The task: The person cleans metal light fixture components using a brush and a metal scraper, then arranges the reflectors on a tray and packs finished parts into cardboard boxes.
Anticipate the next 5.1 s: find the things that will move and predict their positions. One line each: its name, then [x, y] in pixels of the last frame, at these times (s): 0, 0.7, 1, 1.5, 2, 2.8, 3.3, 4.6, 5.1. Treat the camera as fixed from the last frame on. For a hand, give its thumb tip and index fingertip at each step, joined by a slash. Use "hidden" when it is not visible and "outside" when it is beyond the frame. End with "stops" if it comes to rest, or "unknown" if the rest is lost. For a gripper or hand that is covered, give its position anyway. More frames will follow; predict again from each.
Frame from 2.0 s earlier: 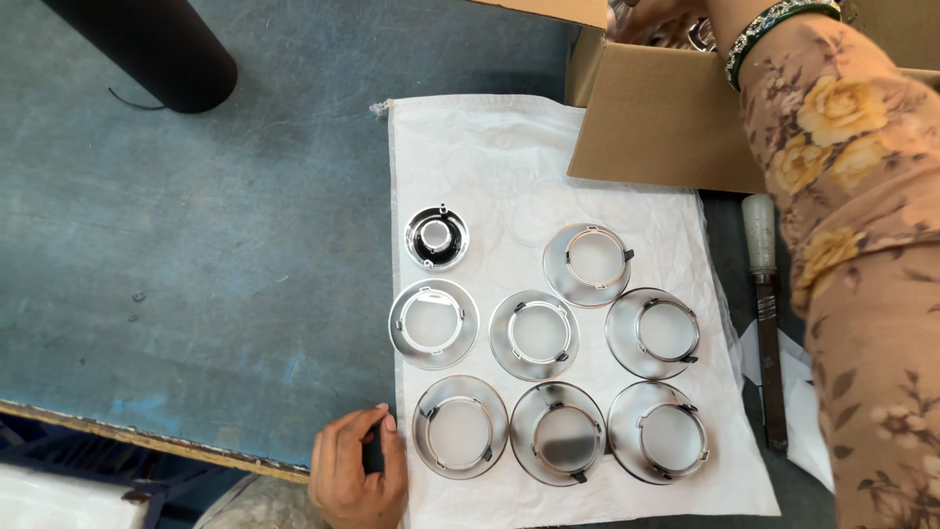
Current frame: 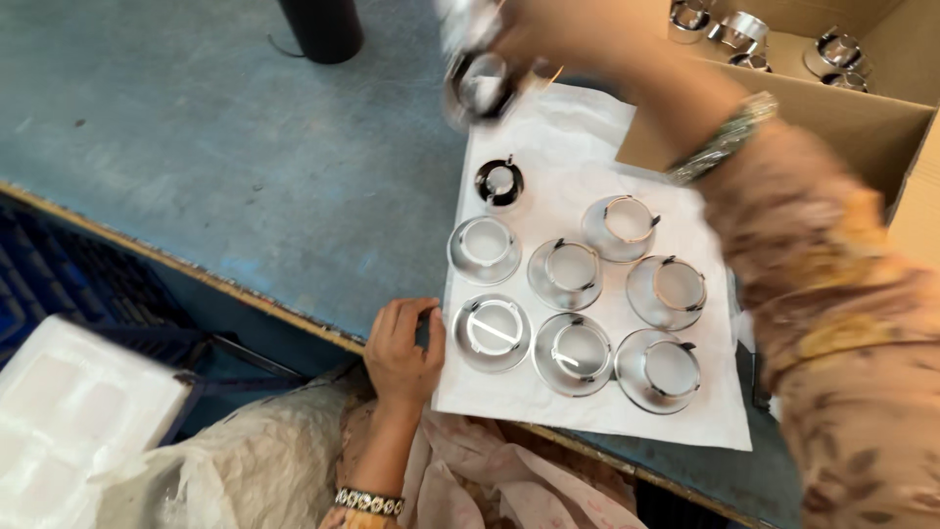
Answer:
chrome lamp housing with black interior: [467, 23] [386, 144] [458, 74] [636, 339] [541, 410] [562, 409] [537, 455] [502, 354] [500, 350]
chrome lamp housing with black interior: [482, 85] [412, 244] stops
left hand: [435, 311]/[432, 302] [434, 310]/[430, 304] [432, 309]/[428, 301] [457, 308]/[445, 293] [501, 366]/[481, 297] [513, 428]/[471, 343] [570, 499]/[535, 391] [527, 384]/[496, 314] [530, 381]/[484, 306]
right hand: [468, 87]/[446, 34] [390, 158]/[373, 134] [478, 78]/[467, 45] [662, 359]/[657, 311] [547, 445]/[538, 407] [569, 445]/[583, 369] [574, 474]/[593, 393] [506, 396]/[533, 320] [503, 398]/[525, 321]

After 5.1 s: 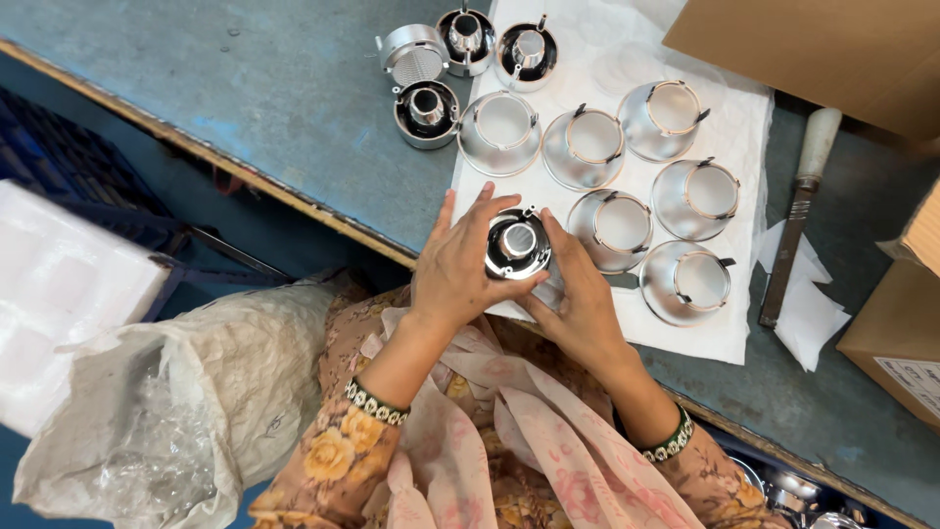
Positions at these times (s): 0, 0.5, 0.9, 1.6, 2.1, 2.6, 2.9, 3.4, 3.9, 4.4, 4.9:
chrome lamp housing with black interior: [515, 244] [515, 234] [517, 233] [542, 231] [546, 238] [532, 245] [545, 272] [509, 209] [536, 231] stops
silver conical reflector: hidden hidden hidden hidden hidden [532, 285] [534, 309] [530, 293] [527, 278] [524, 263] [519, 262]
metal file with pale handle: [799, 210] [799, 210] [815, 198] [665, 231] [628, 280] [588, 311] [581, 264] [684, 266] [648, 257] [595, 287] [643, 257]
left hand: [547, 278]/[501, 193] [549, 264]/[509, 197] [552, 262]/[503, 197] [580, 262]/[530, 186] [584, 268]/[532, 193] [583, 310]/[482, 227] [573, 351]/[491, 256] [554, 256]/[502, 168] [561, 271]/[524, 180] [559, 270]/[524, 185] [555, 269]/[508, 176]
right hand: [515, 296]/[546, 211] [767, 257]/[797, 245] [795, 238]/[803, 224] [672, 352]/[682, 297] [655, 361]/[661, 310] [614, 379]/[610, 332] [601, 332]/[598, 282] [649, 350]/[664, 293] [629, 348]/[647, 293] [605, 356]/[617, 295] [635, 344]/[650, 283]

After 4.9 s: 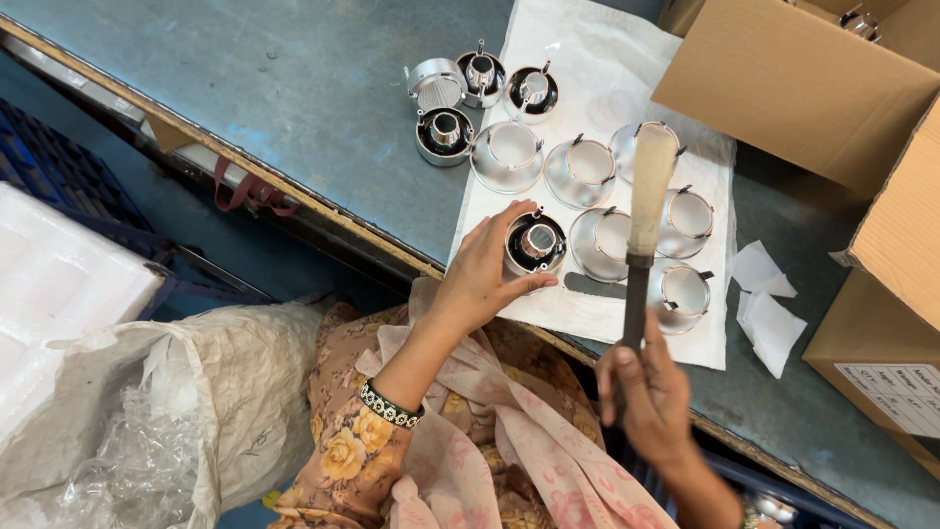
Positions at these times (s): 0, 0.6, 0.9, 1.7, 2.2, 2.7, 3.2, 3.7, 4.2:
chrome lamp housing with black interior: [536, 244] [536, 246] [538, 245] [544, 255] [555, 257] [555, 254] [558, 253] [556, 257] [559, 270]
silver conical reflector: [526, 270] [528, 276] [525, 273] [539, 285] [535, 279] [532, 273] [528, 266] [528, 270] hidden
metal file with pale handle: [640, 257] [623, 255] [629, 247] [587, 282] [619, 304] [638, 289] [661, 286] [611, 292] [687, 269]
left hand: [556, 281]/[520, 196] [549, 286]/[511, 199] [550, 285]/[514, 198] [551, 297]/[518, 218] [593, 297]/[529, 226] [587, 294]/[527, 226] [572, 291]/[510, 206] [566, 295]/[522, 213] [582, 306]/[551, 232]
right hand: [625, 355]/[640, 300] [666, 326]/[656, 277] [651, 327]/[648, 278] [568, 359]/[567, 313] [610, 394]/[630, 344] [606, 391]/[631, 342] [673, 379]/[683, 331] [655, 379]/[657, 324] [666, 387]/[682, 331]

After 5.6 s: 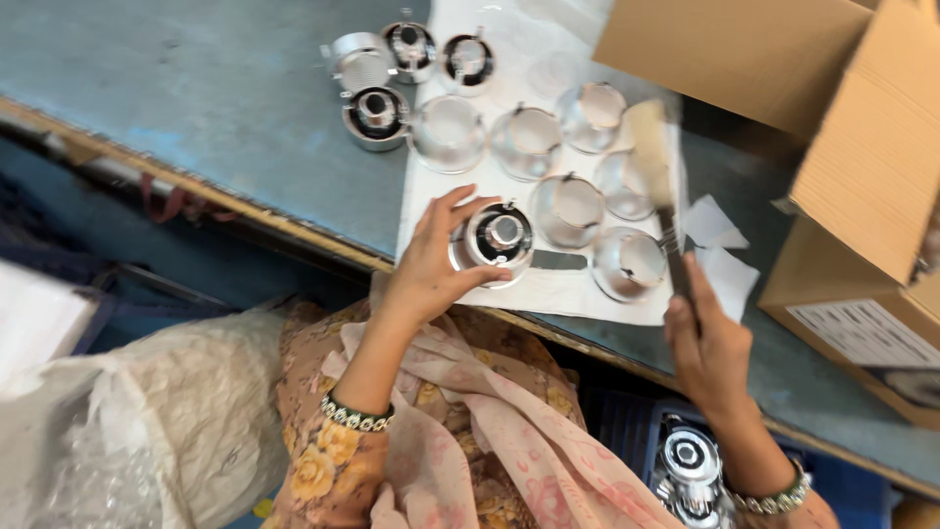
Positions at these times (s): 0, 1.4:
chrome lamp housing with black interior: [499, 237] [241, 73]
silver conical reflector: [479, 256] [255, 115]
metal file with pale handle: [667, 217] [719, 202]
left hand: [511, 277]/[469, 186] [402, 137]/[343, 80]
right hand: [676, 304]/[691, 260] [704, 277]/[729, 256]

